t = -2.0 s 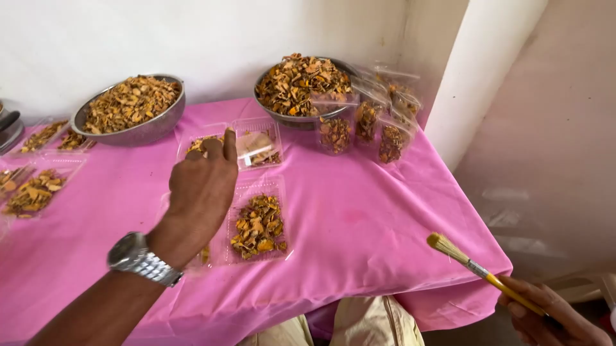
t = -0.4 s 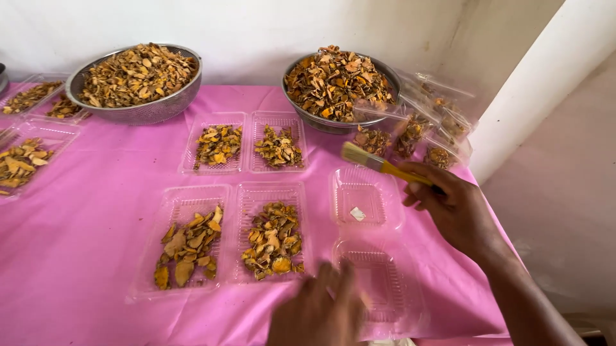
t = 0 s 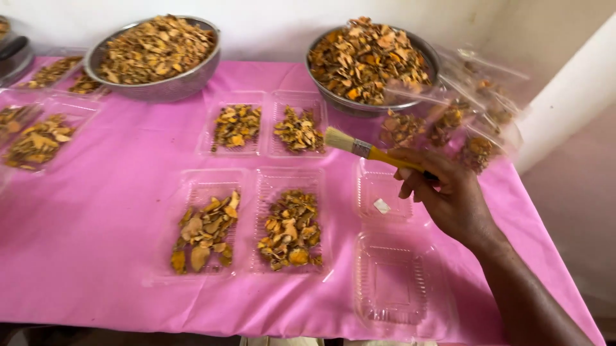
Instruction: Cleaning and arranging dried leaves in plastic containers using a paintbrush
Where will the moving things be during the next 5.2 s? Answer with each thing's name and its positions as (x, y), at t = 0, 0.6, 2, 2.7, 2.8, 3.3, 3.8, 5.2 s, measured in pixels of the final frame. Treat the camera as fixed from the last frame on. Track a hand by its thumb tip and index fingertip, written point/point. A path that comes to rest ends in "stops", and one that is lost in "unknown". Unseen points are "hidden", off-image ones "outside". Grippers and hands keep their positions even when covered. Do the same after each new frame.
yellow-handled paintbrush: (381, 156) (388, 181) (401, 184) (404, 177) (417, 172) (412, 190) (389, 190) (401, 178)
round orange dried slice with dark rim: hidden hidden (256, 170) (292, 169) (297, 169) (326, 169) (321, 175) (335, 173)
right hand: (406, 171)/(398, 148) (414, 189)/(405, 179) (423, 175)/(419, 175) (426, 173)/(422, 172) (440, 166)/(435, 166) (433, 185)/(429, 184) (415, 206)/(408, 191) (429, 181)/(420, 172)

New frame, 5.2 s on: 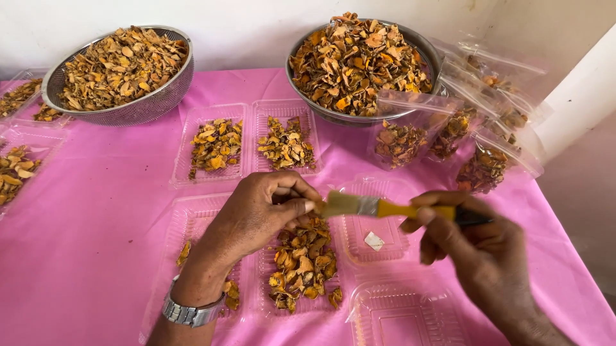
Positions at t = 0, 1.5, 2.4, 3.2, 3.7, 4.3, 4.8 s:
yellow-handled paintbrush: (395, 209) (403, 222) (395, 230) (424, 199) (396, 228) (393, 233) (387, 236)
round orange dried slice with dark rim: (320, 207) (393, 208) stops
small narrow brown dried piece: hidden hidden (326, 209) (406, 232) stops
flat tan dried slice: hidden hidden hidden hidden hidden (320, 238) (314, 212)
left hand: (315, 211)/(321, 206) (324, 231)/(325, 229) (320, 205)/(319, 207) (294, 259)/(309, 259) (297, 242)/(303, 247) (315, 240)/(314, 241) (311, 210)/(316, 206)
right hand: (428, 212)/(416, 200) (437, 221)/(427, 213) (434, 222)/(420, 215) (462, 196)/(453, 193) (426, 228)/(414, 218) (417, 230)/(406, 223) (408, 236)/(399, 229)

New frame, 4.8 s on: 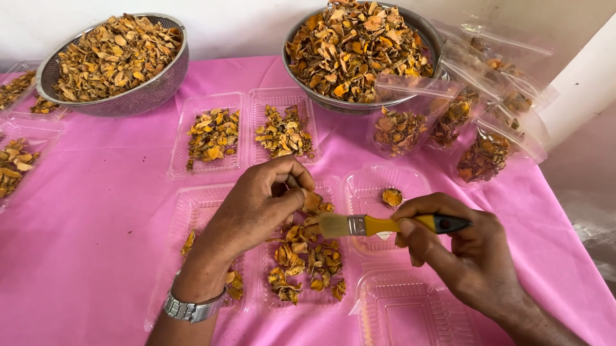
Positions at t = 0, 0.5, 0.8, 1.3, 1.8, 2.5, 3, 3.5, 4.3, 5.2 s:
yellow-handled paintbrush: (385, 225) (397, 208) (399, 206) (450, 177) (417, 198) (415, 196) (444, 179) (405, 205) (410, 206) (426, 194)
flat tan dried slice: (311, 201) (318, 203) (315, 195) (394, 223) (409, 231) stops
yellow-brown dried slice: hidden hidden hidden hidden hidden (321, 191) (405, 223) (405, 223) (405, 223) hidden
curved orange dried slice: hidden hidden hidden hidden hidden hidden hidden hidden (332, 210) (419, 238)
left hand: (308, 199)/(313, 195) (317, 199)/(318, 194) (310, 191)/(309, 195) (353, 212)/(353, 178) (313, 227)/(312, 221) (316, 188)/(317, 191) (333, 208)/(341, 191) (310, 217)/(311, 220) (320, 205)/(322, 209) (326, 221)/(328, 229)
right hand: (405, 225)/(397, 218) (424, 212)/(414, 201) (430, 216)/(421, 205) (494, 180)/(484, 181) (449, 199)/(442, 192) (440, 205)/(429, 197) (489, 178)/(477, 176) (438, 202)/(429, 195) (442, 199)/(433, 195) (465, 191)/(454, 190)

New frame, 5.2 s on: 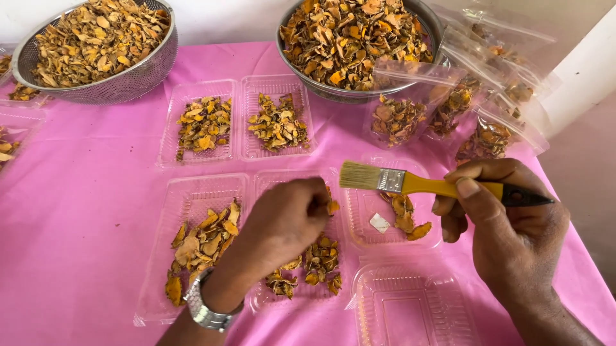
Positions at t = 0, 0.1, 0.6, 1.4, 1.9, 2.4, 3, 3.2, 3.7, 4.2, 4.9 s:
yellow-handled paintbrush: (425, 185) (417, 192) (405, 207) (441, 179) (425, 190) (412, 190) (454, 177) (453, 176) (443, 180) (432, 188) (412, 192)
bright orange dried slice: (332, 207) (327, 192) (322, 174) (399, 204) (399, 204) (399, 204) (399, 204) (399, 204) hidden hidden hidden
slender tan dried slice: hidden hidden hidden hidden hidden (337, 207) (358, 190) (373, 196) (381, 208) stops
left hand: (322, 213)/(324, 221) (325, 198)/(327, 199) (319, 180)/(321, 182) (321, 222)/(322, 225) (296, 216)/(313, 216) (316, 196)/(324, 199) (343, 201)/(345, 201) (356, 204)/(356, 204) (307, 233)/(304, 221) (288, 222)/(296, 226) (322, 195)/(325, 197)
right hand: (465, 182)/(454, 181) (454, 193)/(442, 189) (433, 201)/(424, 198) (488, 175)/(474, 175) (462, 182)/(451, 182) (442, 189)/(432, 189) (495, 174)/(488, 177) (499, 173)/(489, 177) (484, 174)/(477, 180) (469, 183)/(460, 186) (443, 190)/(432, 189)

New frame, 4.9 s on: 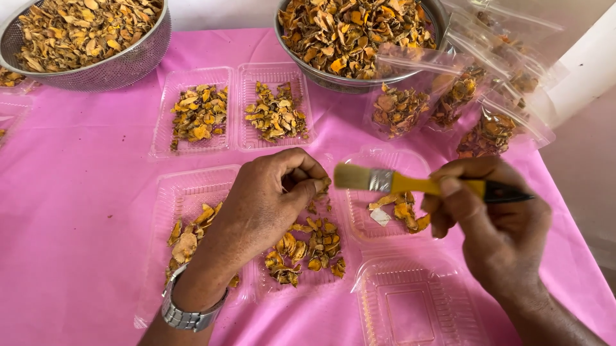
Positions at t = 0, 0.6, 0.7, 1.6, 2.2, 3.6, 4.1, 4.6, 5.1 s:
yellow-handled paintbrush: (416, 185) (443, 169) (443, 168) (446, 169) (453, 164) (424, 180) (398, 202) (402, 198) (466, 161)
tiny brown dried piece: (324, 183) (358, 203) (358, 203) (364, 206) (375, 206) stops
long orange dried strip: hidden hidden hidden hidden hidden hidden (318, 175) (324, 183) (395, 221)
left hand: (322, 187)/(326, 189) (351, 204)/(357, 207) (350, 203)/(356, 206) (357, 209)/(363, 206) (292, 202)/(307, 171) (311, 193)/(306, 199) (308, 178)/(315, 187) (312, 171)/(320, 185) (337, 195)/(341, 158)
right hand: (448, 183)/(437, 181) (489, 166)/(478, 167) (488, 167)/(478, 167) (491, 165)/(479, 166) (502, 165)/(488, 168) (462, 173)/(451, 175) (422, 199)/(415, 196) (440, 188)/(428, 185) (519, 163)/(507, 167)

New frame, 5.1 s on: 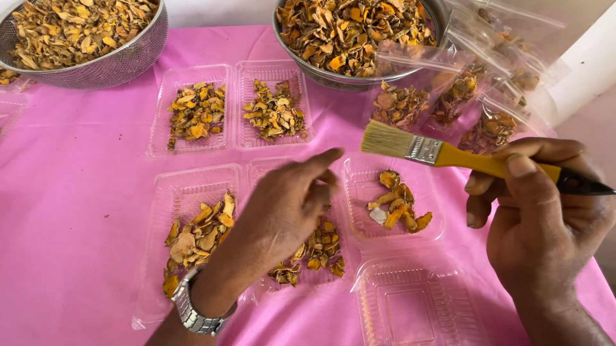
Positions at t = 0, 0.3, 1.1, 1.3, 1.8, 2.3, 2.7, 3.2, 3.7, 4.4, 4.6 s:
yellow-handled paintbrush: (464, 160) (445, 164) (424, 179) (426, 184) (451, 167) (437, 176) (391, 200) (423, 176) (448, 166) (436, 172) (433, 173)
small reddish-orange dried piece: hidden hidden (334, 184) (334, 183) (351, 205) (371, 231) stops
pointed orange dried strip: hidden hidden hidden hidden hidden hidden (321, 188) (333, 186) (354, 198) (379, 217) (379, 217)
left hand: (334, 194)/(338, 157) (296, 199)/(311, 191) (327, 190)/(320, 179) (324, 186)/(318, 186) (336, 193)/(341, 162) (284, 199)/(292, 185) (315, 191)/(318, 182) (312, 189)/(324, 182) (340, 199)/(348, 182) (294, 209)/(306, 198) (299, 196)/(302, 194)
right hand: (517, 162)/(506, 166) (491, 163)/(482, 164) (450, 179)/(442, 179) (451, 178)/(441, 176) (495, 164)/(483, 164) (473, 169)/(464, 171) (411, 200)/(405, 193) (450, 171)/(441, 170) (496, 166)/(485, 168) (483, 168)/(470, 167) (480, 168)/(466, 170)

